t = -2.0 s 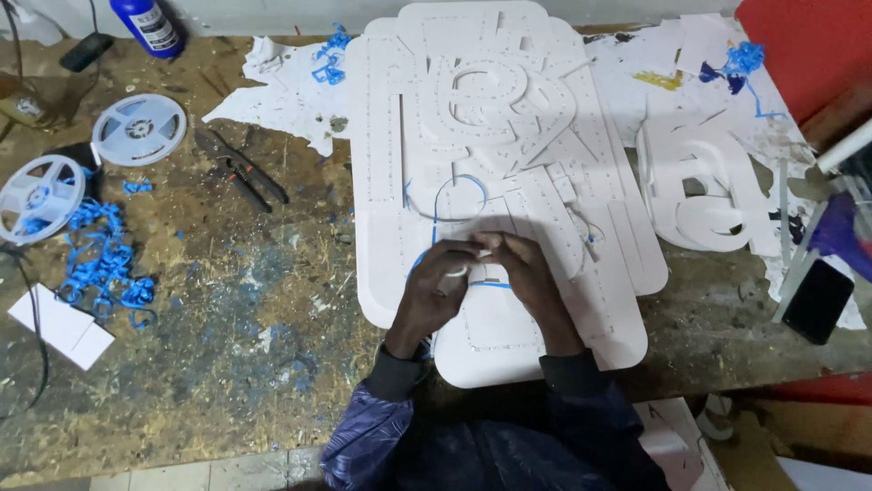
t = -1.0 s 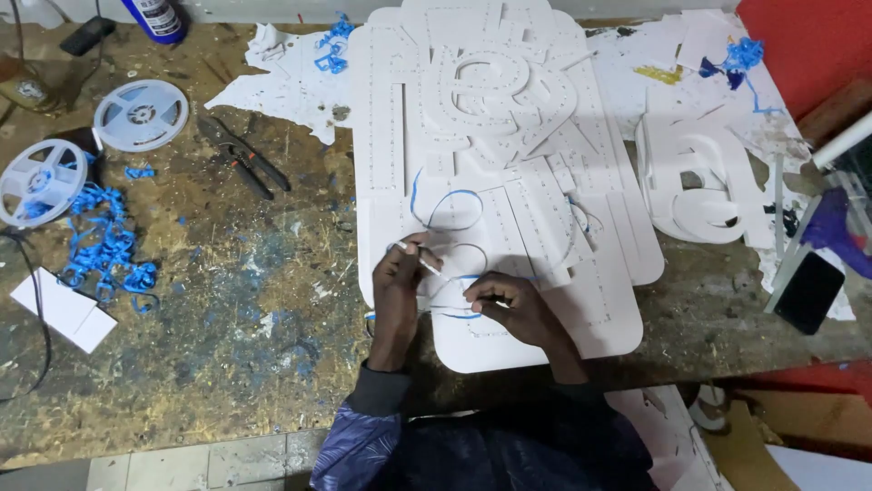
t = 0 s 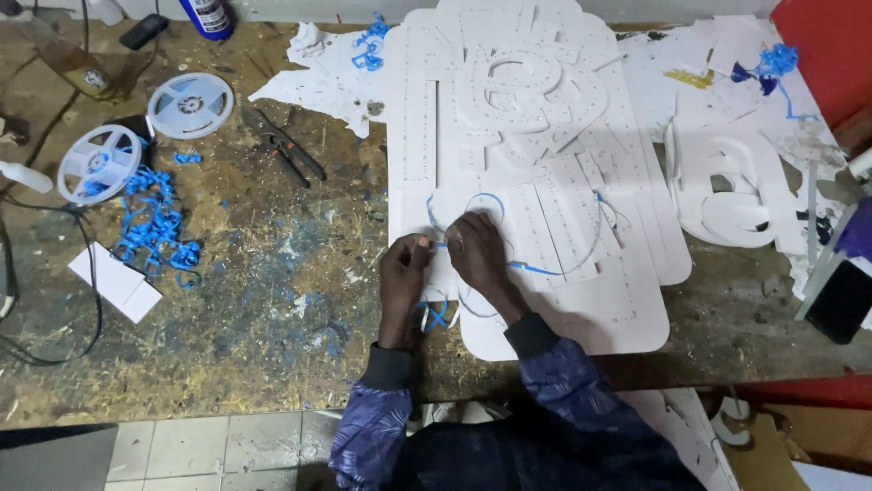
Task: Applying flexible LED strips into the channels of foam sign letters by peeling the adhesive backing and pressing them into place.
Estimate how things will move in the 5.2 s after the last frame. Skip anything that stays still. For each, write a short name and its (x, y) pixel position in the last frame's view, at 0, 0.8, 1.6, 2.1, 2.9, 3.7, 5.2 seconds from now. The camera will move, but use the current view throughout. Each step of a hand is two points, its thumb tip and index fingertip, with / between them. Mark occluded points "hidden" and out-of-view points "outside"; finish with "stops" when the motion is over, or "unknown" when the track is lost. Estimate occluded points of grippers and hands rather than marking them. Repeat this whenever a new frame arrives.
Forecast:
white LED strip with blue backing: (441, 248) (501, 250) (498, 258) (495, 265) (451, 260) (476, 271) (488, 302)
left hand: (424, 237)/(427, 238) (505, 256)/(508, 247) (497, 267)/(502, 250) (499, 266)/(499, 257) (294, 222)/(291, 213) (477, 260)/(467, 241) (487, 288)/(491, 272)
right hand: (450, 237)/(450, 237) (508, 245)/(505, 244) (506, 257)/(506, 260) (500, 262)/(498, 266) (631, 235)/(631, 238) (495, 271)/(481, 254) (492, 290)/(487, 275)

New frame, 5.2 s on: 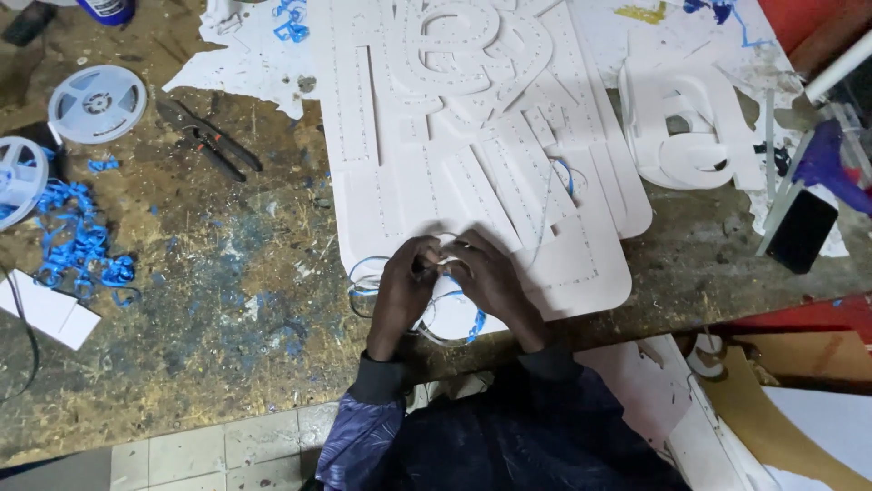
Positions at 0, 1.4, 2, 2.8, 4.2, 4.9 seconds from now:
left hand: (438, 266)/(440, 248) (436, 258)/(433, 251) (434, 262)/(430, 250) (432, 260)/(425, 250) (427, 271)/(436, 269) (432, 272)/(432, 269)
right hand: (445, 266)/(439, 251) (458, 249)/(455, 245) (456, 247)/(455, 235) (462, 250)/(448, 249) (450, 267)/(439, 265) (449, 268)/(445, 266)

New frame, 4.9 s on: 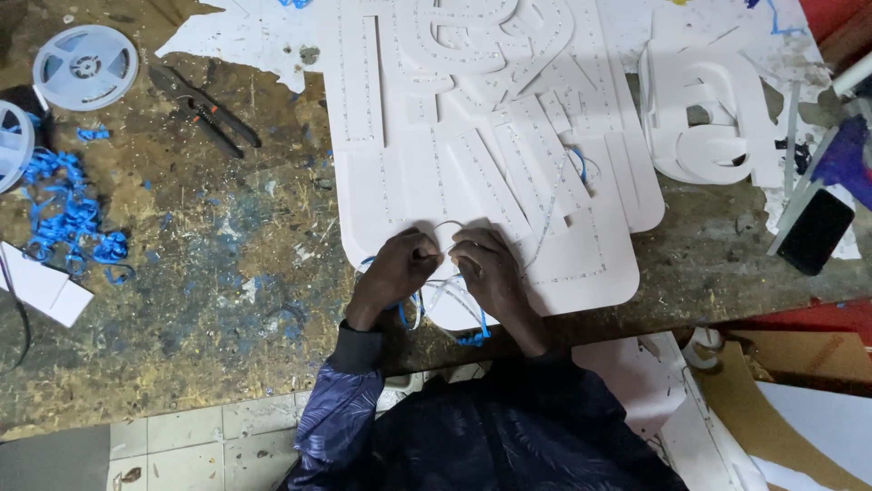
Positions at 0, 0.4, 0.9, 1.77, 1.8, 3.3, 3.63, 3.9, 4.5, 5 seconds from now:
small white foam disc: (447, 235) (447, 235) (448, 234) (451, 232) (450, 231) hidden (450, 249) (452, 252) (449, 245) (445, 242)
left hand: (436, 262)/(437, 259) (441, 264)/(441, 263) (438, 256)/(435, 255) (443, 255)/(443, 249) (444, 252)/(443, 242) (444, 263)/(449, 260) (449, 263)/(451, 260) (455, 262)/(448, 265) (451, 261)/(444, 260) (445, 262)/(438, 264)
right hand: (454, 258)/(450, 256) (455, 258)/(452, 251) (456, 255)/(450, 255) (460, 253)/(445, 256) (460, 253)/(444, 255) (450, 272)/(447, 261) (454, 277)/(456, 267) (452, 278)/(450, 260) (454, 272)/(452, 269) (452, 262)/(451, 259)

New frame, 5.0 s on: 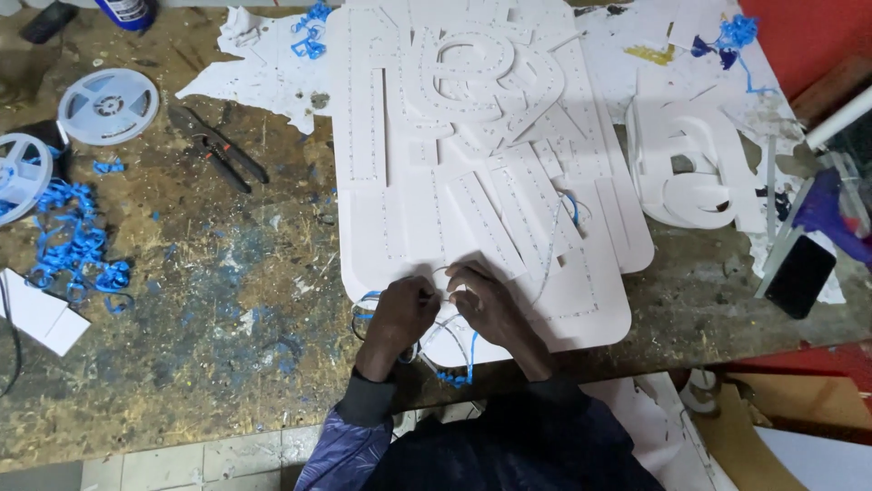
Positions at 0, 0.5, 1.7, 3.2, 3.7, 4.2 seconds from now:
left hand: (443, 298)/(436, 300) (443, 303)/(437, 301) (437, 292)/(442, 294) (427, 281)/(437, 271) (433, 293)/(441, 284) (439, 287)/(447, 288)
right hand: (451, 299)/(449, 296) (466, 300)/(445, 300) (458, 305)/(443, 299) (452, 299)/(445, 291) (454, 301)/(450, 277) (458, 299)/(450, 290)

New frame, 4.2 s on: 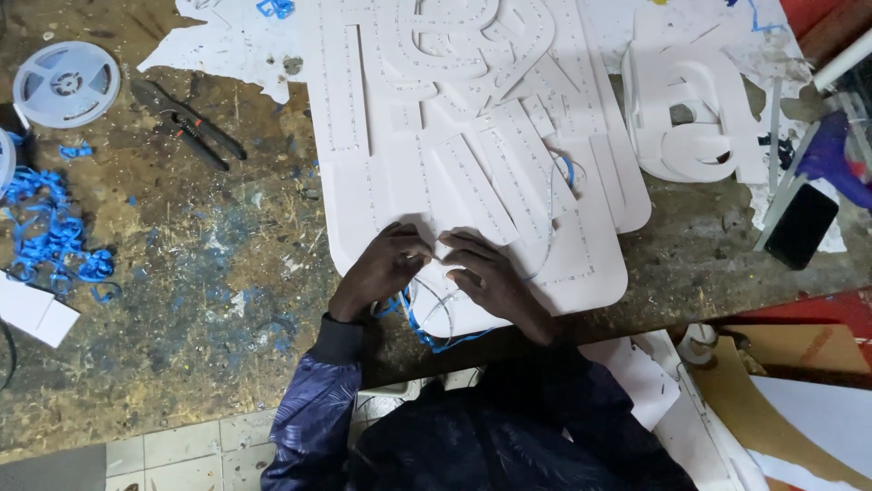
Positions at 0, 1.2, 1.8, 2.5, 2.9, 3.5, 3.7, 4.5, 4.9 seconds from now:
white LED strip with blue backing: (431, 284) (420, 287) (407, 283) (380, 293) stops
metal snips with black and orange handles: (191, 125) (191, 125) (191, 125) (191, 125) (179, 111) (394, 136) (417, 162) (495, 231) (476, 227)
left hand: (427, 259)/(435, 259) (438, 252)/(441, 214) (433, 261)/(437, 229) (300, 162)/(286, 149) (226, 135)/(196, 128) (392, 198)/(367, 158) (411, 205)/(401, 172) (459, 262)/(473, 237) (451, 256)/(457, 226)
right hand: (448, 270)/(439, 262) (446, 272)/(436, 258) (446, 274)/(435, 263) (361, 213)/(353, 199) (292, 182)/(289, 173) (386, 183)/(388, 179) (436, 202)/(429, 196) (487, 253)/(486, 251) (474, 295)/(457, 247)

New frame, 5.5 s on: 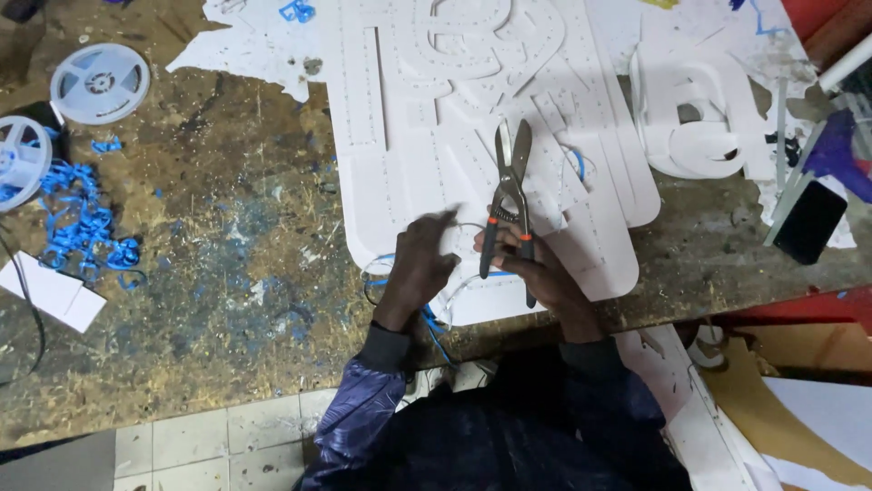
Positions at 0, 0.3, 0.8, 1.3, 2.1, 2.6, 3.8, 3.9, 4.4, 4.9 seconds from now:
metal snips with black and orange handles: (508, 205) (496, 210) (473, 181) (479, 184) (486, 230) (488, 239) stops
small white foam disc: (466, 240) (466, 233) (462, 228) (467, 215) (454, 197) (457, 184) stops
left hand: (457, 260)/(454, 210) (468, 249)/(460, 220) (461, 252)/(459, 243) (466, 235)/(466, 233) (452, 214)/(448, 211) (443, 197)/(446, 197) stops
right hand: (491, 259)/(487, 221) (481, 262)/(474, 239) (478, 234)/(472, 216) (484, 237)/(478, 215) (495, 267)/(500, 250) (499, 272)/(496, 276) (488, 276)/(487, 284) (488, 276)/(486, 284) (492, 269)/(487, 279) (490, 269)/(489, 281)

